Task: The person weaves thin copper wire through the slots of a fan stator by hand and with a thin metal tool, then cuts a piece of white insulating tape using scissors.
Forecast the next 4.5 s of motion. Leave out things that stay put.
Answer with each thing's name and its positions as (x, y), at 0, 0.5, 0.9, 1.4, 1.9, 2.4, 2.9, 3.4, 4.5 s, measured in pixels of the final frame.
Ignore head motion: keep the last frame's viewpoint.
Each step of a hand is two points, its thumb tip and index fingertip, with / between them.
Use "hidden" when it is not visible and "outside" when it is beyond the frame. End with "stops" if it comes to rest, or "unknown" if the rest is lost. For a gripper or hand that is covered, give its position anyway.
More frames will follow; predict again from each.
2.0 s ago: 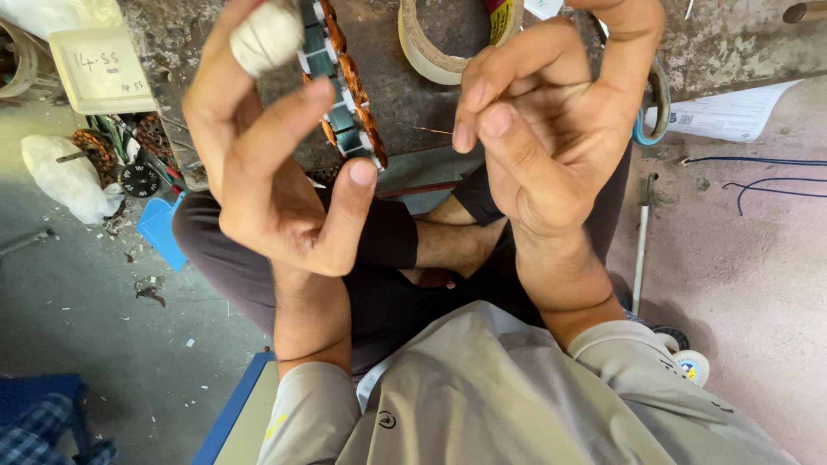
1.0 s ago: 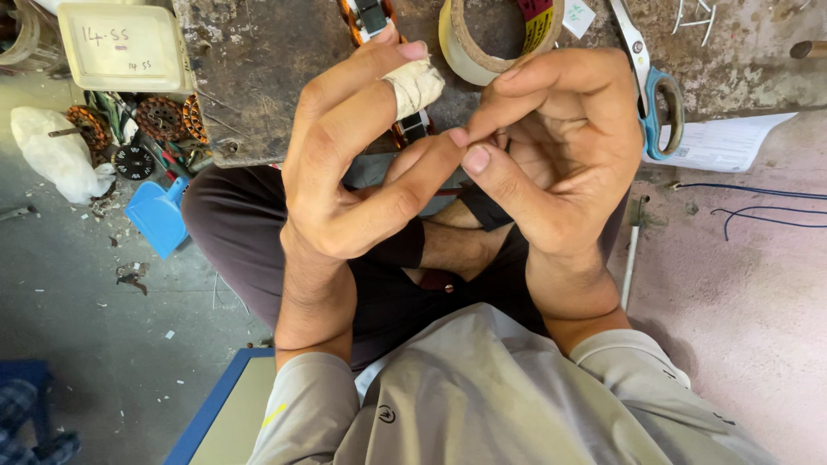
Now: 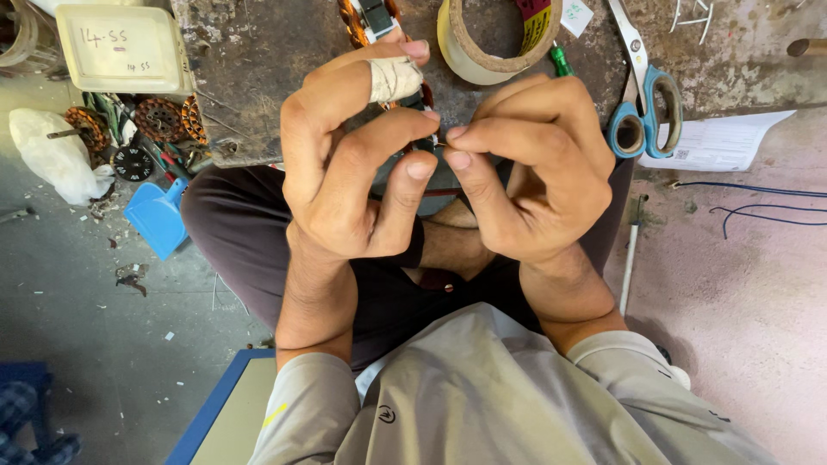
fan stator with copper windings: (393, 62) (392, 63) (400, 66) (392, 78) (399, 79) (397, 80) (392, 79) (395, 78) (400, 79)
thin copper wire: (442, 143) (442, 144) (451, 131) (430, 98) (430, 100) (426, 101) (428, 101) (429, 102) (370, 101)
left hand: (434, 147)/(420, 117) (431, 138)/(423, 130) (406, 128)/(399, 126) (405, 110)/(363, 90) (408, 112)/(365, 92) (408, 114)/(365, 93) (403, 116)/(359, 95) (406, 129)/(349, 76) (365, 95)/(354, 70)
right hand: (445, 140)/(468, 127) (441, 141)/(464, 136) (466, 129)/(484, 111) (458, 93)/(466, 89) (450, 92)/(460, 92) (446, 93)/(455, 94) (425, 100)/(433, 86) (446, 103)/(452, 103) (431, 149)/(473, 69)

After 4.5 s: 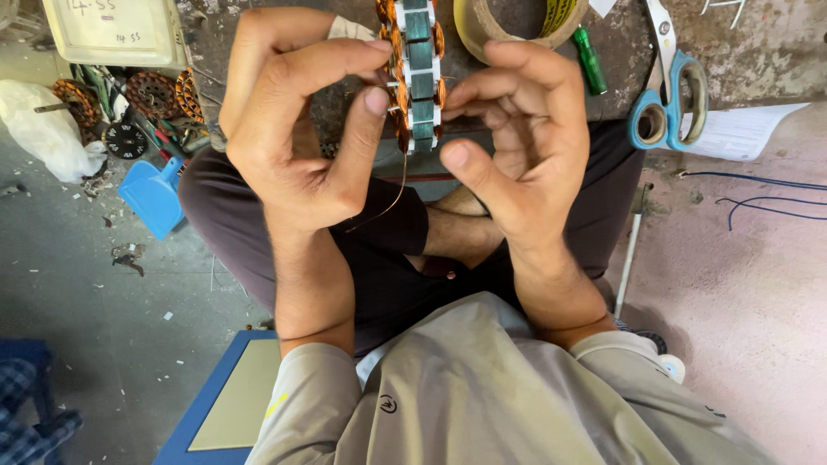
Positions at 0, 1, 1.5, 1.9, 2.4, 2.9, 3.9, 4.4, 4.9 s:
fan stator with copper windings: (417, 59) (416, 60) (409, 55) (409, 62) (393, 59) (395, 58) (413, 60) (412, 59) (409, 51)
thin copper wire: (384, 84) (350, 76) hidden hidden hidden (300, 84) (339, 66) (358, 58) (348, 65)
left hand: (378, 77)/(368, 49) (322, 64)/(301, 66) (354, 85)/(330, 63) (391, 71)/(375, 63) (362, 62)/(356, 58) (346, 59)/(329, 63) (361, 51)/(356, 54) (332, 57)/(320, 50) (341, 55)/(316, 35)
right hand: (448, 138)/(497, 51) (412, 147)/(489, 67) (409, 151)/(461, 68) (453, 88)/(461, 65) (449, 66)/(454, 68) (438, 86)/(457, 55) (446, 81)/(456, 73) (432, 120)/(466, 67) (402, 148)/(451, 89)

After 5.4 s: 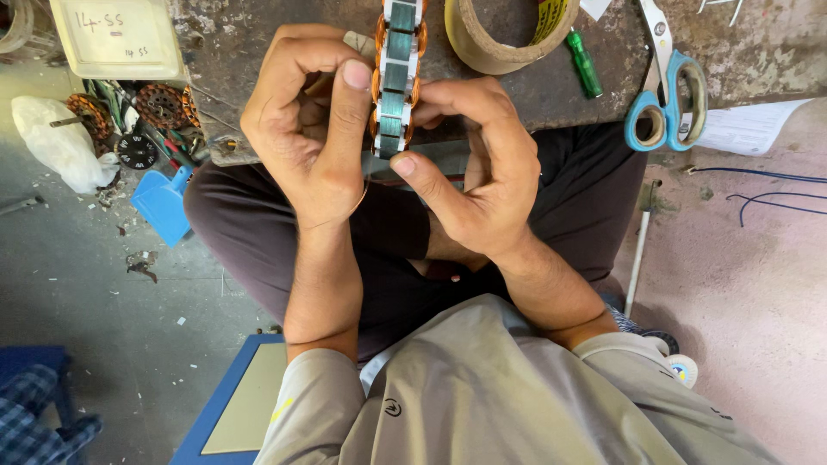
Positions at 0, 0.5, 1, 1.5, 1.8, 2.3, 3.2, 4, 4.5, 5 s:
fan stator with copper windings: (397, 67) (419, 70) (435, 68) (410, 61) (408, 61) (410, 61) (415, 68) (409, 65) (404, 75) (346, 69)
thin copper wire: (324, 86) (315, 93) (367, 62) (338, 91) (341, 53) (330, 47) hidden (356, 108) (347, 120) (350, 140)
left hand: (359, 65)/(360, 77) (351, 69)/(348, 77) (331, 45)/(336, 52) (371, 73)/(364, 94) (339, 61)/(342, 80) (183, 55)/(204, 61) (456, 212)/(383, 166) (402, 157)/(379, 136) (372, 161)/(350, 149) (340, 141)/(326, 147)
right hand: (397, 159)/(432, 92) (398, 162)/(461, 82) (413, 153)/(482, 76) (406, 146)/(434, 106) (407, 150)/(460, 79) (389, 150)/outside (436, 166)/outside (431, 165)/(416, 1) (428, 179)/(406, 17) (398, 131)/(378, 123)

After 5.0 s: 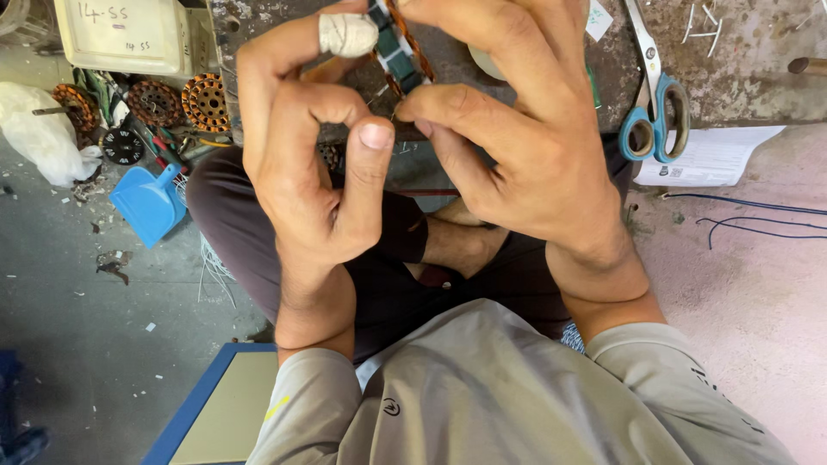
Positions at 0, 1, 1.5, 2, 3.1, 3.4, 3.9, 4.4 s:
fan stator with copper windings: (398, 45) (437, 39) (441, 52) (449, 55) (439, 53) stops
thin copper wire: (393, 114) (414, 112) hidden hidden (424, 82) (396, 63) (405, 76) (437, 74)
left hand: (391, 109)/(369, 119) (403, 183)/(367, 41) (451, 121)/(450, 74) (476, 99)/(459, 79) (425, 90)/(406, 73) (390, 69)/(381, 66) (404, 69)/(393, 69) (419, 69)/(401, 59)
right hand: (433, 112)/(422, 98) (448, 101)/(455, 89) (444, 133)/(455, 119) (468, 131)/(508, 118) (453, 86)/(474, 67) (458, 69)/(479, 53) (478, 64)/(498, 46) (478, 64)/(484, 34)

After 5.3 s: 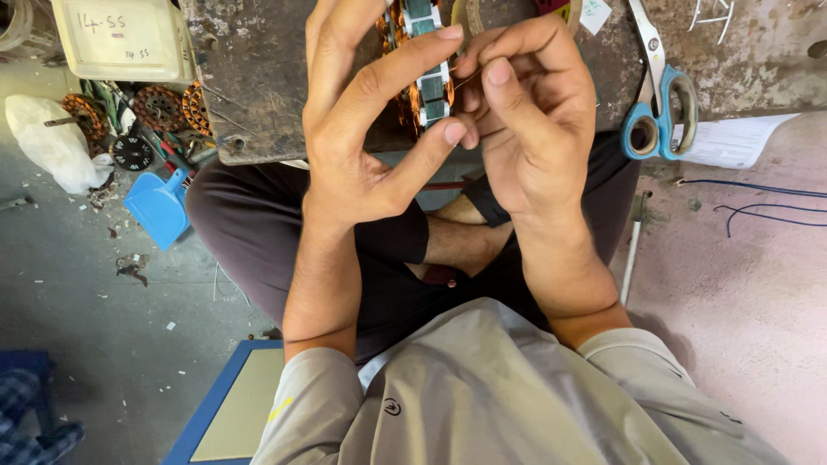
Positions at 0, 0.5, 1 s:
right hand: (500, 65)/(500, 68) (500, 101)/(527, 36) (716, 93)/(760, 38)

